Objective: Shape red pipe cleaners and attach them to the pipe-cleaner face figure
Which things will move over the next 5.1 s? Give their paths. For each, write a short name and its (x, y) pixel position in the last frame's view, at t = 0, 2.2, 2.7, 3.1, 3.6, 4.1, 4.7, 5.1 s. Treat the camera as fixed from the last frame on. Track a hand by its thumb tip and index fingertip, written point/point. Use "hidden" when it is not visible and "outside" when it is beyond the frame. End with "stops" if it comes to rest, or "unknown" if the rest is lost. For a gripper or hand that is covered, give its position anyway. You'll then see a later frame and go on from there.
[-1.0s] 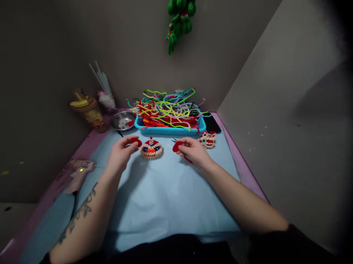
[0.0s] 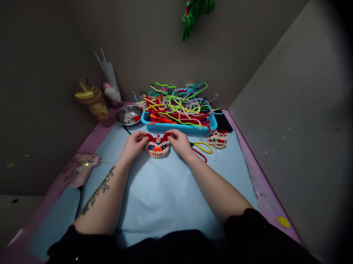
red pipe-cleaner ear piece: (150, 137) (149, 141) (148, 142) (147, 142) (149, 142) (149, 143) (143, 135) (169, 154)
red pipe-cleaner ear piece: (166, 137) (166, 139) (166, 141) (166, 141) (166, 141) (165, 141) (173, 169) (169, 173)
left hand: (150, 138)/(148, 137) (147, 143)/(150, 135) (145, 142)/(147, 139) (144, 140)/(145, 139) (145, 141)/(147, 140) (146, 142)/(148, 139) (141, 135)/(139, 133) (165, 151)/(165, 148)
right hand: (169, 137)/(165, 134) (169, 140)/(165, 134) (170, 141)/(168, 137) (170, 140)/(168, 137) (170, 140)/(166, 137) (170, 141)/(166, 138) (177, 163)/(169, 163) (175, 152)/(173, 159)

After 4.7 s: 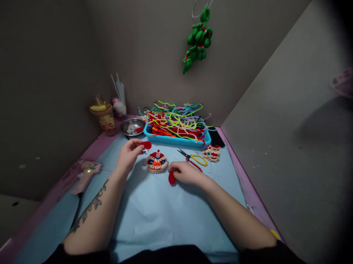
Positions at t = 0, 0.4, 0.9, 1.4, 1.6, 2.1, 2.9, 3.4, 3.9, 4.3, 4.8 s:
red pipe-cleaner ear piece: (147, 145) (169, 163) (173, 175) (175, 174) (175, 173) (175, 170) (172, 168) (172, 167) (174, 168) (176, 165) (173, 170)
small pipe-cleaner lion face: (212, 153) (212, 153) (212, 153) (212, 153) (212, 152) (228, 147) (211, 152) stops
left hand: (145, 145)/(143, 143) (166, 161)/(166, 158) (173, 177)/(173, 172) (177, 172)/(175, 177) (176, 171)/(173, 176) (179, 166)/(174, 173) (176, 164)/(173, 161) (175, 168)/(172, 165) (172, 165)/(170, 169) (174, 164)/(173, 164) (176, 168)/(172, 171)
right hand: (176, 174)/(168, 173) (175, 162)/(173, 168) (171, 180)/(173, 179) (223, 146)/(221, 143) (219, 146)/(216, 146) (239, 156)/(237, 151) (221, 146)/(218, 147) (174, 170)/(177, 174) (177, 170)/(179, 175) (179, 167)/(182, 174) (176, 171)/(177, 174)

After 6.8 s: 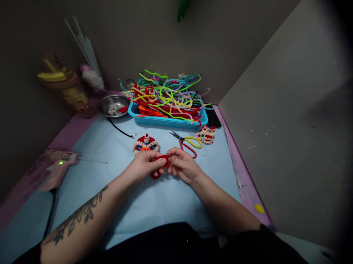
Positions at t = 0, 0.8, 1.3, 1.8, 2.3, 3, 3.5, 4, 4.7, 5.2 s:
red pipe-cleaner ear piece: (163, 161) (165, 166) (166, 169) (167, 165) (165, 166) (163, 156) (163, 156) (165, 161) (165, 162) (166, 153)
right hand: (169, 158)/(167, 157) (167, 160)/(169, 163) (167, 164)/(170, 164) (167, 161)/(170, 161) (164, 161)/(169, 159) (166, 159)/(169, 162) (168, 156)/(169, 159) (167, 166)/(169, 164) (169, 159)/(171, 164) (170, 155)/(171, 157)

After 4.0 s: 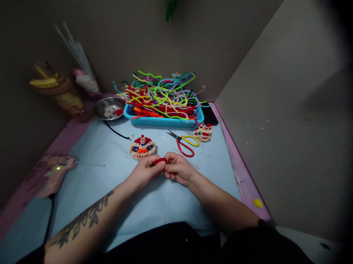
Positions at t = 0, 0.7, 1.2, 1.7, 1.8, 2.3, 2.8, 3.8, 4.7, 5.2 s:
red pipe-cleaner ear piece: (162, 161) (162, 162) (163, 154) (163, 155) (163, 155) (131, 138) (133, 141) (138, 146) (140, 147) (136, 143)
large pipe-cleaner lion face with orange nose: (143, 148) (143, 148) (143, 148) (143, 148) (143, 148) (143, 148) (143, 148) (143, 148) (143, 148) (147, 156)
left hand: (168, 162)/(161, 171) (167, 167)/(161, 173) (164, 159)/(159, 165) (164, 160)/(158, 165) (164, 159)/(159, 165) (129, 137)/(131, 137) (132, 140)/(133, 140) (135, 145)/(139, 145) (136, 147)/(139, 145) (134, 141)/(137, 141)
right hand: (163, 167)/(166, 164) (166, 160)/(168, 164) (166, 155)/(168, 158) (165, 156)/(167, 161) (165, 156)/(168, 162) (161, 161)/(159, 157) stops

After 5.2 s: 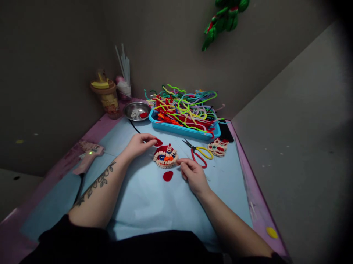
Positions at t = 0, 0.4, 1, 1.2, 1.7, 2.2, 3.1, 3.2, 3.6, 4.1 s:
red pipe-cleaner ear piece: (158, 143) (180, 158) (182, 162) (182, 162) (181, 161) (181, 164) (182, 157) (183, 156) (180, 164) (181, 164)
left hand: (158, 140)/(158, 141) (180, 157)/(178, 156) (179, 158)/(176, 163) (179, 157)/(176, 162) (183, 160)/(177, 167) (185, 161)/(178, 169) (183, 156)/(178, 166) (184, 157)/(180, 165) (181, 163)/(180, 164) (181, 163)/(181, 165)
right hand: (180, 162)/(176, 162) (181, 160)/(179, 162) (183, 163)/(187, 169) (184, 163)/(186, 168) (185, 161)/(184, 164) (184, 163)/(184, 164) (183, 161)/(184, 162) (185, 159)/(185, 162) (184, 164)/(186, 166) (185, 165)/(185, 167)

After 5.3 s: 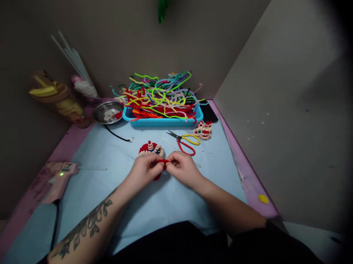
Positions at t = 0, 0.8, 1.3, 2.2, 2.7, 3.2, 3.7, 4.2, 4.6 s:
red pipe-cleaner ear piece: (163, 163) (163, 164) (163, 164) (163, 163) (162, 162) (164, 159) (161, 162) (131, 154) (131, 152)
left hand: (162, 163)/(164, 167) (161, 164)/(162, 168) (160, 164)/(161, 168) (162, 162)/(164, 163) (163, 162)/(163, 164) (160, 161)/(160, 165) (158, 156)/(160, 158) (130, 149)/(130, 151) (152, 172)/(151, 167)
right hand: (169, 164)/(169, 167) (168, 164)/(168, 166) (167, 164)/(168, 167) (167, 164)/(167, 166) (165, 164)/(167, 166) (166, 158)/(166, 157) (158, 169)/(162, 171) (161, 170)/(158, 166) (168, 166)/(163, 168)

